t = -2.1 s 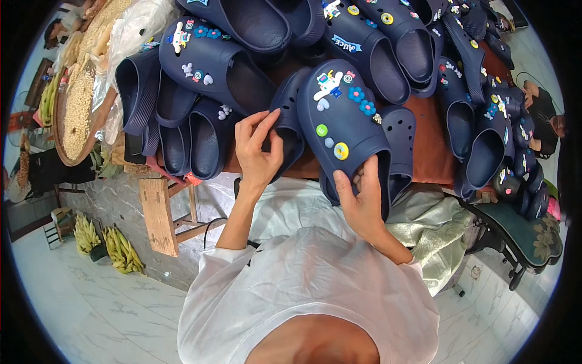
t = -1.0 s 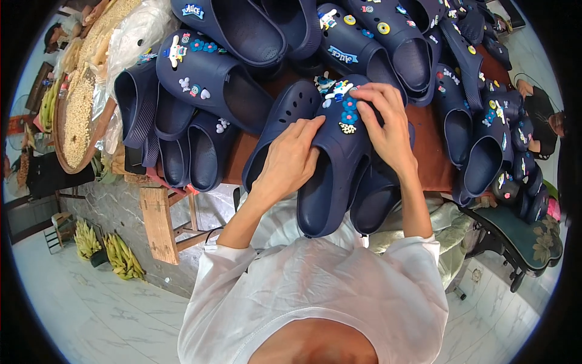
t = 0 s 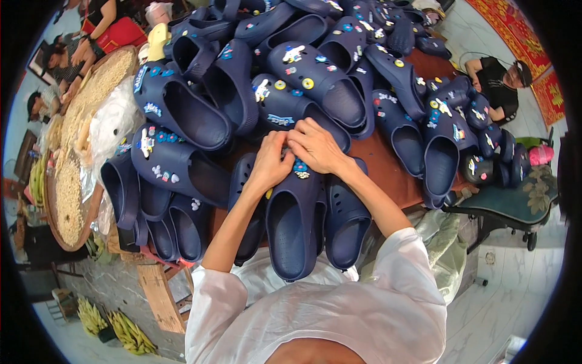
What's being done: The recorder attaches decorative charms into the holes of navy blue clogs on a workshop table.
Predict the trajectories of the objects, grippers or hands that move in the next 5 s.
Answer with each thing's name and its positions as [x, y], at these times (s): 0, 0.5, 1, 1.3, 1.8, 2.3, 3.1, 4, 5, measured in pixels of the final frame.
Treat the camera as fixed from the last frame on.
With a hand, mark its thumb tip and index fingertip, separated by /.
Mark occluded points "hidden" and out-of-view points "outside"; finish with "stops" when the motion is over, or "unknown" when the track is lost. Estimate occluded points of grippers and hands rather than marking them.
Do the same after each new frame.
left hand: [289, 152]/[289, 136] [289, 150]/[286, 143] [281, 149]/[277, 144] [279, 147]/[277, 144] [286, 146]/[281, 143] [284, 143]/[280, 141] [284, 151]/[278, 146] [297, 175]/[274, 161] [272, 153]/[268, 154]
right hand: [292, 144]/[292, 142] [294, 144]/[297, 141] [284, 148]/[288, 143] [282, 149]/[288, 143] [290, 144]/[293, 139] [291, 144]/[295, 140] [286, 144]/[291, 141] [276, 154]/[282, 155] [278, 153]/[280, 145]

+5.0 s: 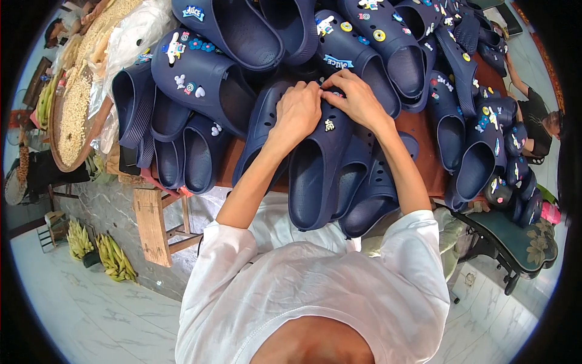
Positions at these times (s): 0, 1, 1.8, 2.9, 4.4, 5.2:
navy clog with assorted charms: [318, 159] [326, 170] [322, 170] [316, 156] [323, 157] [331, 163]
left hand: [319, 93]/[313, 94] [335, 122]/[335, 120] [335, 117]/[333, 116] [316, 86]/[310, 81] [322, 105]/[312, 102] [326, 98]/[316, 105]
right hand: [325, 96]/[329, 88] [320, 82]/[331, 78] [342, 145]/[346, 120] [318, 158]/[331, 125] [330, 150]/[328, 139] [356, 161]/[355, 152]

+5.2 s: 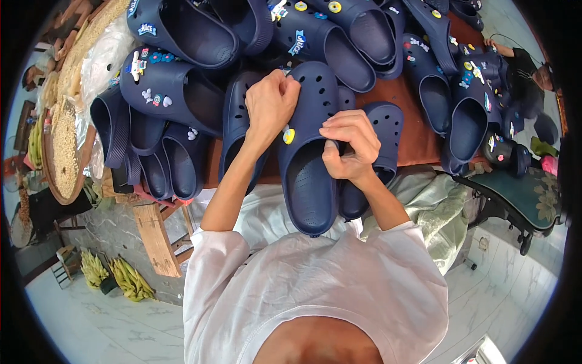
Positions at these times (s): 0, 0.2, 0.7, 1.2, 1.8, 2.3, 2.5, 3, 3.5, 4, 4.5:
navy clog with assorted charms: [309, 146] [322, 144] [349, 139] [350, 142] [352, 138] stops
round yellow charm: [289, 136] [289, 136] [352, 101] [356, 100] [354, 94] [333, 90] [325, 89] hidden hidden hidden hidden
left hand: [294, 80]/[286, 90] [306, 74]/[296, 87] [343, 105]/[342, 90] [357, 107]/[359, 97] [354, 98]/[351, 93] [341, 95]/[352, 92] [319, 89]/[331, 83] [351, 92]/[335, 87] [347, 91]/[334, 89] [342, 89]/[338, 88] [320, 97]/[327, 91]
right hand: [333, 139]/[328, 129] [346, 141]/[342, 132] [385, 121]/[388, 109] [387, 118]/[387, 108] [384, 152]/[389, 143] [395, 122]/[400, 109] [372, 120]/[374, 100] [382, 110]/[373, 100] [372, 103]/[362, 97] [374, 106]/[363, 100] [388, 107]/[372, 101]

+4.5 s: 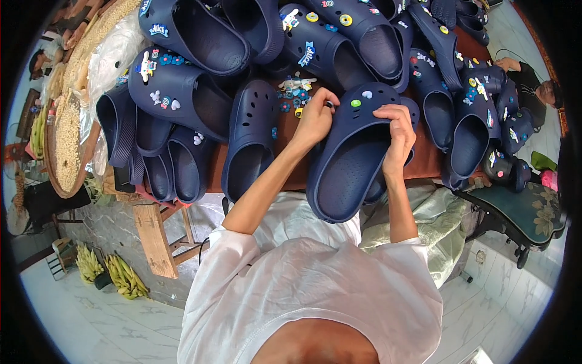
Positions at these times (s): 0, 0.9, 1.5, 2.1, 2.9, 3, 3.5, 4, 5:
navy clog with assorted charms: [353, 148] [353, 149] [353, 150] [353, 149] [352, 149] [352, 150] [358, 148] [361, 149] [431, 72]
round green charm: [356, 103] [355, 99] [350, 92] hidden hidden hidden hidden hidden hidden
lavender heart charm: [367, 95] [367, 95] [367, 95] [368, 95] [356, 87] hidden hidden hidden hidden
left hand: [325, 107]/[333, 102] [360, 101]/[345, 91] [347, 92]/[343, 97] [358, 92]/[341, 80] [353, 85]/[349, 83] [342, 85]/[340, 81] [325, 102]/[323, 92] [328, 147]/[324, 122] [263, 169]/[254, 152]
right hand: [392, 121]/[376, 115] [387, 121]/[373, 114] [391, 121]/[375, 114] [390, 124]/[375, 115] [390, 124]/[375, 116] [392, 124]/[376, 116] [393, 153]/[407, 131] [358, 182]/[377, 155] [440, 99]/[449, 86]

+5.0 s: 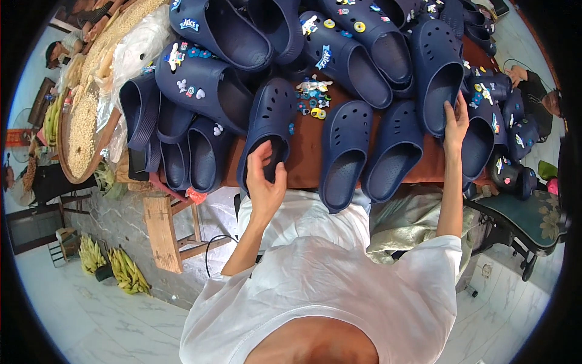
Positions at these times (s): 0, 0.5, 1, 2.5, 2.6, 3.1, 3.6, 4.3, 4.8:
mostly plain navy clog: [268, 132] [267, 134] [268, 134] [267, 135] [271, 137] [293, 140] [298, 122] [438, 119] [466, 102]
left hand: [277, 163]/[270, 146] [293, 139]/[283, 134] [286, 130]/[286, 132] [274, 129]/[276, 124] [275, 129]/[280, 125] [285, 144]/[296, 142] [291, 137]/[309, 129] [327, 145]/[336, 134] [292, 105]/[290, 88]
right hand: [447, 103]/[455, 90] [437, 117]/[445, 111] [291, 128]/[294, 128] [320, 143]/[315, 132] [332, 156]/[327, 145] [339, 162]/[339, 147] [314, 176]/[332, 137] [437, 156]/[450, 144] [476, 124]/[484, 119]

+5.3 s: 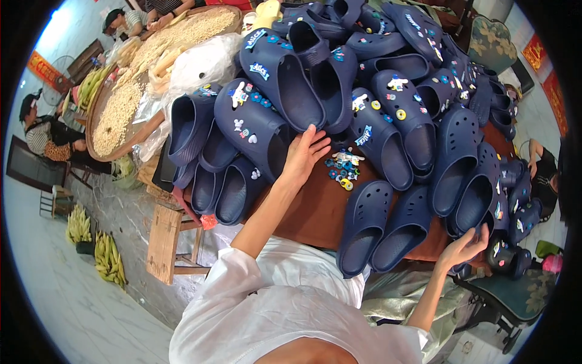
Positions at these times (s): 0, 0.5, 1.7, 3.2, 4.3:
navy clog with Alice charms: [282, 79] [285, 84] [360, 175] [290, 199] [291, 192]
navy clog with white puppy charm: [253, 127] [253, 127] [272, 148] [233, 106] [238, 104]
left hand: [312, 126]/[317, 129] [313, 126]/[316, 127] [290, 197]/[263, 181] [217, 112]/[208, 105] [297, 225]/[297, 208]
right hand: [473, 229]/[483, 225] [369, 225]/[364, 220] [355, 217]/[360, 200] [291, 238]/[305, 220] [352, 187]/[355, 180]

